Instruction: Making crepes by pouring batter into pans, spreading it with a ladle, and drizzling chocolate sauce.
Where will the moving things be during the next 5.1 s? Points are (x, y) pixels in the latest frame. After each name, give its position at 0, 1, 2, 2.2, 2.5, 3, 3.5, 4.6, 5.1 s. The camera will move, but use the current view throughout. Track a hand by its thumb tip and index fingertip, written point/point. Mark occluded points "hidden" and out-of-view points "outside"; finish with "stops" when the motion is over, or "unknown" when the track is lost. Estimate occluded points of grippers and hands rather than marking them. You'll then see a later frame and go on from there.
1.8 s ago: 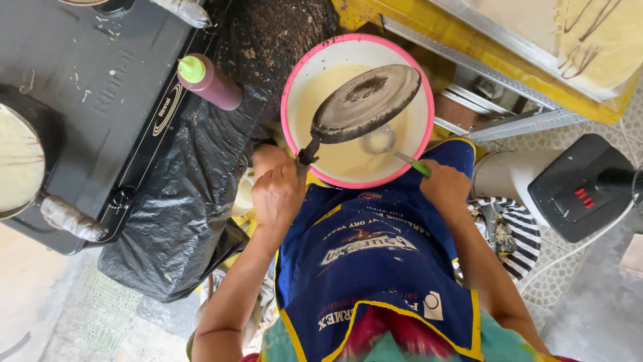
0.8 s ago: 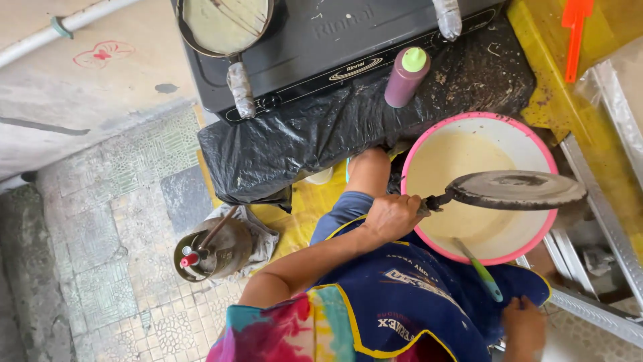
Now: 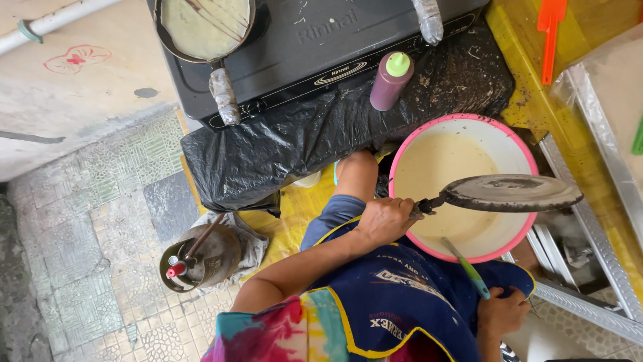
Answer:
small black frying pan with wrapped handle: (510, 193) (473, 183) (221, 10) (230, 36) stops
small black frying pan with wrapped handle: (205, 20) (205, 20) (527, 107) outside outside outside (571, 95) (419, 166) (479, 203)
chocolate sauce squeeze bottle with green cap: (390, 81) (390, 81) (390, 81) (390, 81) (390, 81) (390, 81) (390, 81) (494, 209) (537, 267)
thin crepe with chocolate stripes: (205, 20) (205, 20) (528, 107) outside outside outside outside stops
thin crepe with chocolate stripes: hidden (472, 183) (221, 10) (230, 34) stops
left hand: (421, 218)/(405, 207) (405, 222)/(400, 234) (211, 72)/(240, 89) (233, 134)/(219, 151) (303, 172)/(322, 195) (346, 169)/(354, 192) (522, 272)/(525, 229) (376, 226)/(365, 233) (420, 248)/(406, 248)
right hand: (501, 290)/(515, 288) (248, 97)/(256, 113) (545, 252)/(507, 218) (606, 325)/(586, 296) outside outside (570, 245)/(517, 234) (461, 209)/(488, 171) (504, 267)/(532, 241)

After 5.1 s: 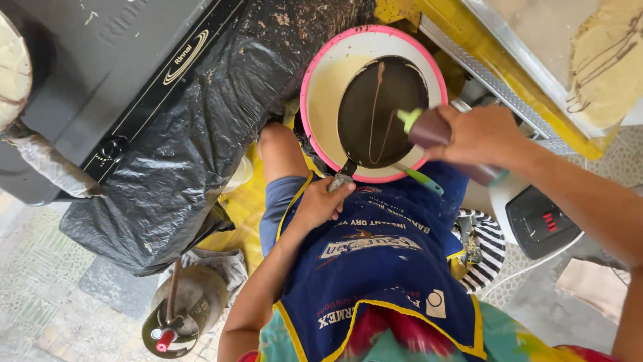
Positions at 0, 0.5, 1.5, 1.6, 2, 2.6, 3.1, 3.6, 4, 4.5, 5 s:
small black frying pan with wrapped handle: (383, 112) (294, 80) (373, 87) (386, 83) (410, 74) (374, 83) (375, 88) (386, 75) (366, 68) (402, 57) (423, 106)
ladle with green handle: (417, 177) (417, 177) (417, 177) (417, 177) (417, 177) (411, 157) (465, 132) (439, 100) (451, 70) (432, 108) (444, 104)
chocolate sauce squeeze bottle with green cap: (452, 144) (412, 57) (251, 36) stops
left hand: (353, 185)/(343, 191) (294, 190)/(291, 199) (336, 199)/(318, 212) (344, 197)/(330, 207) (357, 173)/(336, 166) (334, 164)/(315, 159) (324, 142)/(302, 133) (347, 120)/(338, 141) (333, 134)/(340, 150) (370, 124)/(371, 142) (377, 159)/(365, 168)
right hand: (425, 161)/(439, 123) (391, 65)/(412, 24) (481, 11)/(482, 19) (577, 40)/(572, 47) (486, 259)/(509, 255) (422, 167)/(428, 162) (517, 155)/(510, 145) (495, 143)/(493, 117) (501, 125)/(503, 99) (489, 158)/(486, 134) (480, 155)/(491, 130)

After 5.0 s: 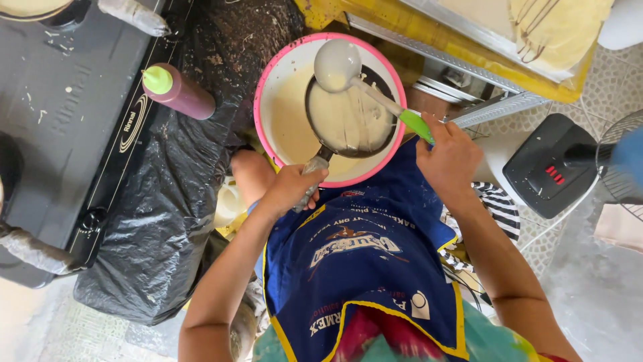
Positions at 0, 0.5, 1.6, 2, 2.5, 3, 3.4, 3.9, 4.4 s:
small black frying pan with wrapped handle: (352, 111) (356, 106) (335, 119) (327, 109) (312, 103) outside outside outside hidden
small black frying pan with wrapped handle: (32, 6) (32, 6) (32, 6) (32, 6) (32, 6) outside outside (474, 4) (579, 9)
ladle with green handle: (380, 99) (399, 90) (378, 160) (378, 165) (390, 165) stops
thin crepe with chocolate stripes: (32, 6) (32, 6) (32, 6) (32, 6) (32, 6) outside outside (473, 6) hidden
left hand: (326, 171)/(320, 182) (327, 184)/(325, 192) (288, 181)/(278, 173) (300, 177)/(286, 169) (309, 175)/(299, 179) (232, 89)/(240, 106) (71, 16)/(94, 29) outside/(36, 88) (221, 165)/(245, 188)
right hand: (426, 140)/(427, 114) (447, 140)/(450, 115) (399, 173)/(392, 164) (387, 172)/(389, 155) (194, 61)/(193, 54) outside outside (509, 125)/(469, 108) (539, 111)/(578, 83)

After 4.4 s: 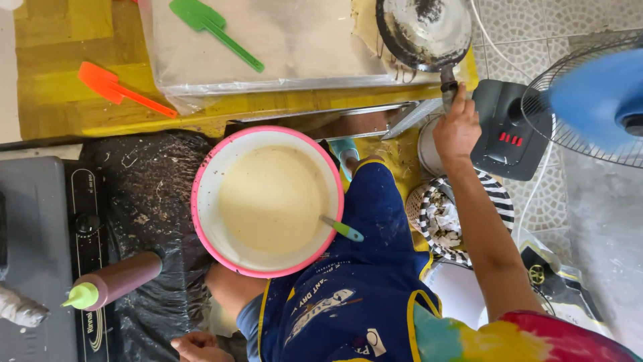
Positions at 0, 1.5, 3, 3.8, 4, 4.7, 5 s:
small black frying pan with wrapped handle: (424, 26) outside (190, 292) (149, 331) (198, 287) (223, 238) (223, 242)
ladle with green handle: (341, 227) (341, 227) (341, 227) (342, 220) (342, 219) (314, 221) (268, 251)
chocolate sauce squeeze bottle with green cap: (116, 280) (121, 269) (225, 267) (117, 304) stops
left hand: (174, 342)/(210, 342) outside (250, 355)/(261, 361) outside (249, 361)/outside (232, 310)/(218, 304) (229, 302)/(244, 318)
right hand: (449, 117)/(465, 83) (108, 293)/(101, 263) (209, 305)/(194, 249) (271, 257)/(264, 236) (368, 216)/(371, 204) (373, 203)/(365, 182) (340, 229)/(318, 211)

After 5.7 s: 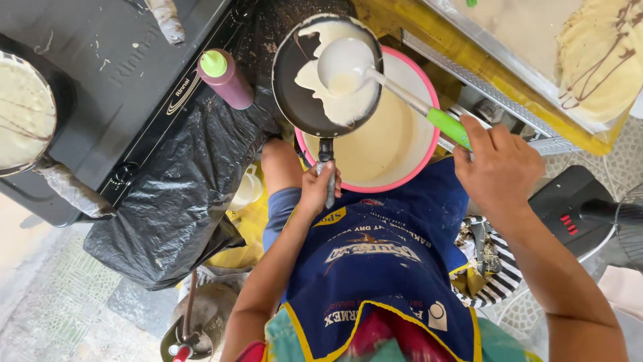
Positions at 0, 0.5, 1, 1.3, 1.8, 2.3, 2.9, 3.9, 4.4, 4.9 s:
small black frying pan with wrapped handle: (16, 113) (16, 113) (16, 113) (16, 113) (16, 113) (16, 113) (16, 113) (152, 9) (528, 75) (603, 81)
small black frying pan with wrapped handle: (328, 75) (372, 116) (385, 110) (400, 101) (347, 80) (374, 99) (355, 96) outside (21, 117) (21, 117)
ladle with green handle: (404, 97) (415, 107) (446, 100) (418, 103) (431, 123) (401, 166) hidden (425, 179) stops
thin crepe with chocolate stripes: (16, 113) (16, 113) (16, 113) (16, 113) (16, 113) (16, 113) (16, 113) (135, 13) (536, 72) hidden
left hand: (332, 163)/(337, 175) (347, 154)/(341, 174) (356, 185)/(353, 196) (373, 189)/(369, 197) (328, 152)/(309, 154) (318, 167)/(299, 169) (326, 170)/(313, 173) (75, 165)/(105, 170) unknown
right hand: (474, 141)/(464, 117) (461, 155)/(467, 130) (485, 157)/(493, 133) (472, 160)/(471, 134) (467, 165)/(476, 150) (429, 183)/(423, 173) (328, 181)/(322, 161) (263, 106)/(238, 119) (537, 181)/(511, 158) (567, 165)/(613, 142)

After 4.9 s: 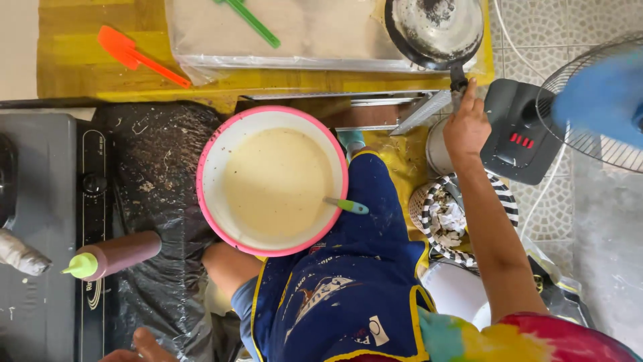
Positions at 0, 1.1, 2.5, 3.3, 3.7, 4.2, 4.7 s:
small black frying pan with wrapped handle: (435, 26) outside (245, 218) (171, 266) (241, 204) (247, 188) (216, 191)
ladle with green handle: (345, 204) (345, 204) (345, 204) (331, 196) (324, 192) (323, 189) (253, 203)
chocolate sauce squeeze bottle with green cap: (114, 254) (114, 254) (301, 227) (117, 263) stops
left hand: (152, 327)/(115, 346) outside (254, 320)/(259, 339) outside (245, 295)/(245, 308) (234, 273)/(223, 275) (215, 265)/(229, 284)
right hand: (460, 115)/(477, 79) (148, 276)/(143, 237) (263, 259)/(265, 204) (290, 232)/(284, 209) (345, 177)/(346, 179) (388, 179)/(365, 163) (335, 199)/(306, 191)

